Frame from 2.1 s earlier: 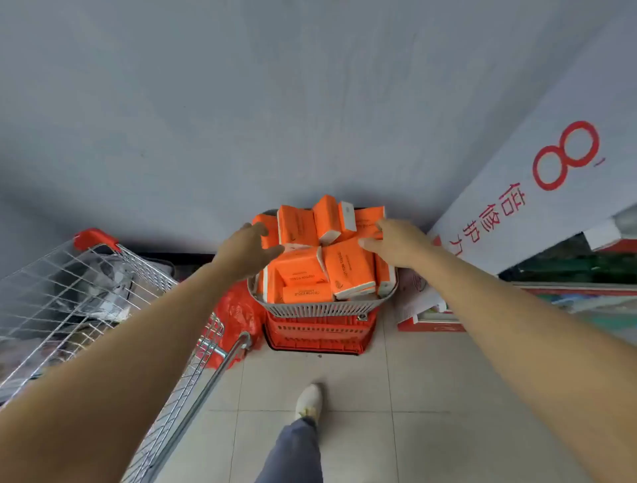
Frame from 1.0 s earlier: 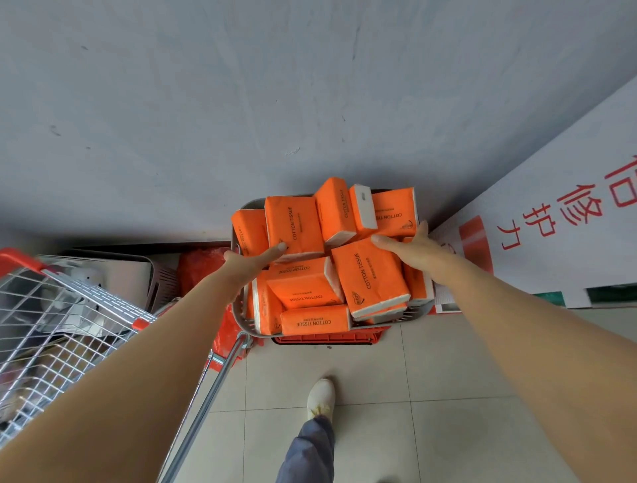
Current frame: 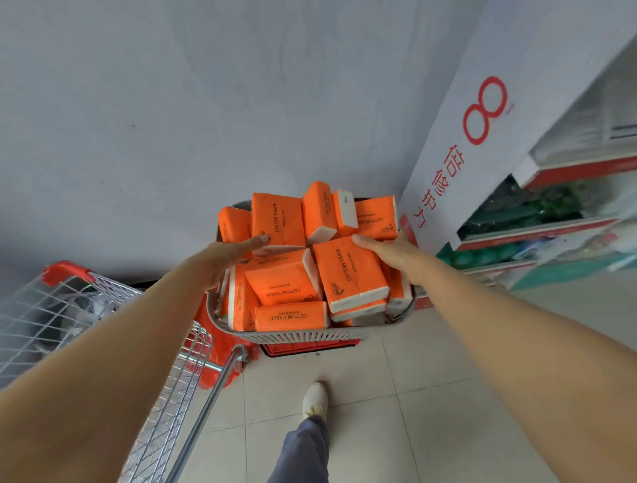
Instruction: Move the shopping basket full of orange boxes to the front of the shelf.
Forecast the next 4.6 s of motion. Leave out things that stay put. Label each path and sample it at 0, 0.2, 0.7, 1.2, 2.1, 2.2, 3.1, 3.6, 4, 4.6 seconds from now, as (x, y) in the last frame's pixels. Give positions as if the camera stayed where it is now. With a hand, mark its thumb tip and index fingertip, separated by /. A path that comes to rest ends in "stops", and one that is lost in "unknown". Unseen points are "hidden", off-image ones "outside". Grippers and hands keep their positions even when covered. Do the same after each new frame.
gray plastic shopping basket: (312, 276) (349, 322) outside outside outside outside hidden hidden hidden hidden
left hand: (273, 238)/(243, 249) (314, 266)/(274, 270) outside/(566, 387) outside unknown
right hand: (346, 234)/(386, 226) (406, 269)/(448, 255) outside outside unknown

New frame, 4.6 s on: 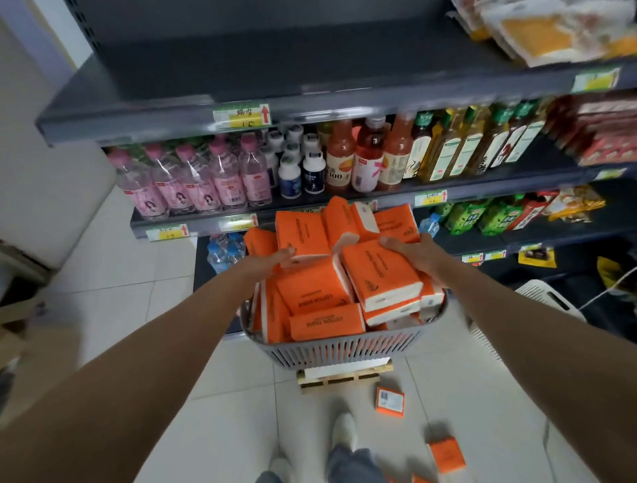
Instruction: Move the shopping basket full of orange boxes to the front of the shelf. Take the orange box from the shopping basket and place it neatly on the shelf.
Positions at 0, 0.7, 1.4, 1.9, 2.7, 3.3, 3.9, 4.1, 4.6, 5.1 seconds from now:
orange tissue pack: (302, 235) (302, 235) (316, 236) (292, 152) (117, 19) (130, 29) (130, 27) (122, 18) stops
orange tissue pack: (380, 273) (380, 273) (374, 277) (343, 179) (213, 20) (204, 41) (198, 32) (187, 24) (174, 16) (174, 16)
left hand: (298, 247)/(281, 263) (317, 242)/(276, 263) (323, 244)/(314, 251) (285, 159)/(271, 140) (75, 5)/outside (83, 8)/outside (93, 13)/outside outside (240, 25)/(240, 1) (325, 238)/(318, 237)
right hand: (376, 237)/(407, 237) (375, 235)/(401, 232) (371, 262)/(386, 250) (339, 167)/(346, 149) outside outside (184, 3)/outside outside (253, 19)/(253, 6) (381, 232)/(382, 222)

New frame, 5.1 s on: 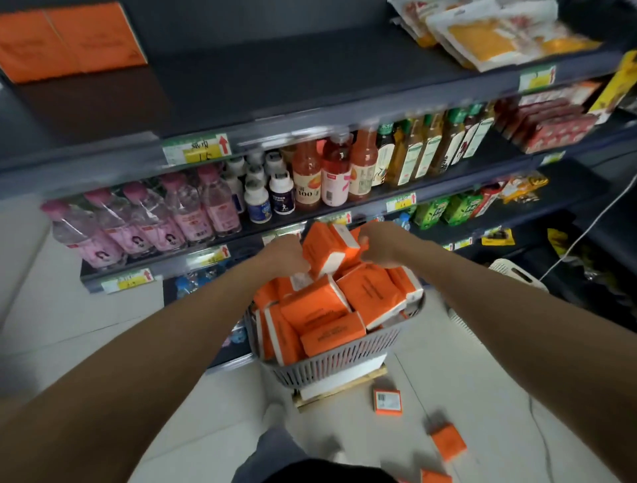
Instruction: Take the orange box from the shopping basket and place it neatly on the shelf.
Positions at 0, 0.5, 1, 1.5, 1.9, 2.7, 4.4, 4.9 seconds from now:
orange tissue pack: (315, 304) (318, 305) (304, 260) (211, 96) (142, 34) (175, 35) stops
orange tissue pack: (371, 294) (370, 294) (371, 256) (308, 95) (230, 18) (236, 19) stops
left hand: (308, 267)/(299, 266) (312, 310)/(310, 286) (298, 261)/(297, 227) (195, 95)/(189, 63) (125, 30)/(110, 1) (158, 17)/outside (284, 136)/(281, 118) (293, 274)/(284, 269)
right hand: (364, 252)/(362, 240) (370, 301)/(381, 256) (365, 248)/(368, 235) (317, 103)/(332, 20) (239, 10)/outside (249, 31)/(268, 15) (314, 94)/(311, 88) (332, 239)/(341, 236)

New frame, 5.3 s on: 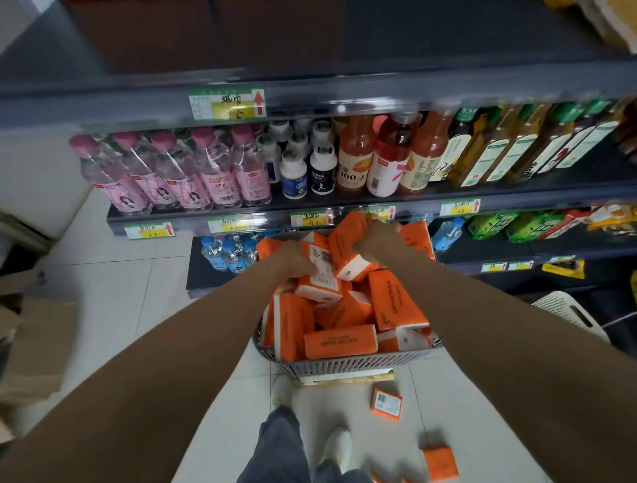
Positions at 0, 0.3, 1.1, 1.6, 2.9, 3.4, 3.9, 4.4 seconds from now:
orange tissue pack: (321, 261) (323, 256) (329, 243) (340, 142) outside outside outside outside
orange tissue pack: (361, 244) (367, 242) (387, 237) (429, 131) outside outside outside outside

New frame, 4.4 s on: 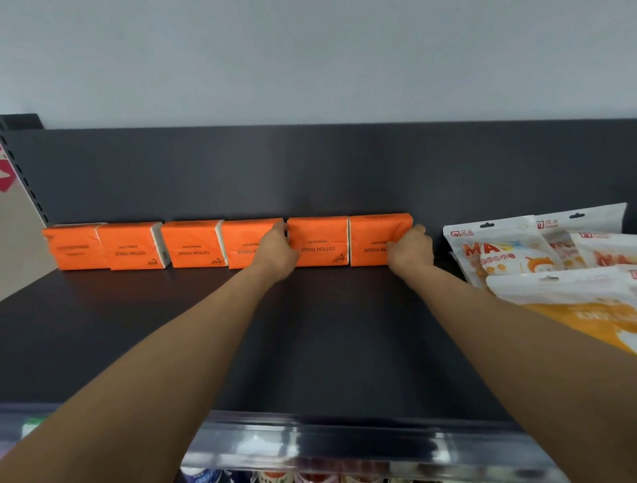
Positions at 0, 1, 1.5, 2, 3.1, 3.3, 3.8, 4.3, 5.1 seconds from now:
orange tissue pack: outside outside outside outside outside outside (58, 262) (80, 253) (71, 258)
orange tissue pack: outside outside outside outside (70, 316) (94, 271) (109, 259) (119, 251) (115, 256)
left hand: (295, 251)/(286, 224) outside outside outside outside outside (20, 264)/(27, 231) (48, 263)/(45, 241) outside/(2, 268)
right hand: (396, 244)/(413, 234) outside outside outside (26, 282)/(54, 255) (54, 249)/(69, 222) (86, 249)/(105, 218) (112, 258)/(148, 232) (57, 305)/(88, 286)

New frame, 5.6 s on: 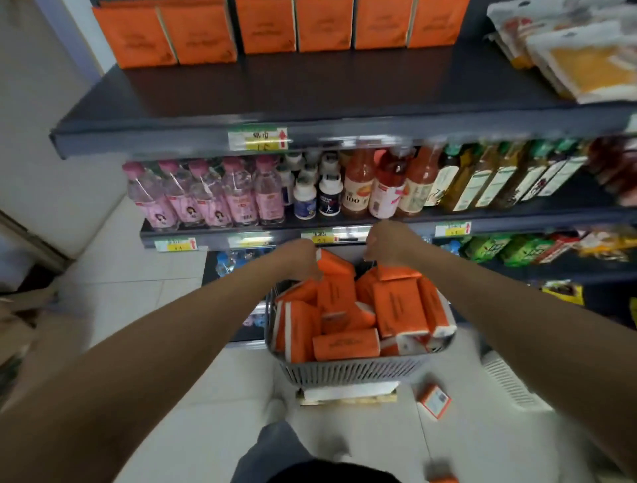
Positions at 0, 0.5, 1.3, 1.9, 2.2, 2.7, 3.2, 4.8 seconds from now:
orange tissue pack: (302, 331) (299, 341) (278, 161) (241, 10) (261, 23) (277, 30) (271, 26) hidden
orange tissue pack: (345, 345) (345, 347) (354, 159) (332, 13) (332, 22) (334, 30) (328, 28) hidden
left hand: (322, 276)/(308, 270) (313, 318)/(309, 314) (272, 150)/(266, 135) outside (252, 19)/outside (247, 16)/outside (241, 7)/outside (361, 325)/(353, 311)
right hand: (365, 254)/(379, 260) (362, 362)/(333, 324) (370, 145)/(361, 139) (347, 13)/outside (348, 13)/outside (340, 34)/(368, 20) (342, 35)/(364, 21) (412, 297)/(411, 299)

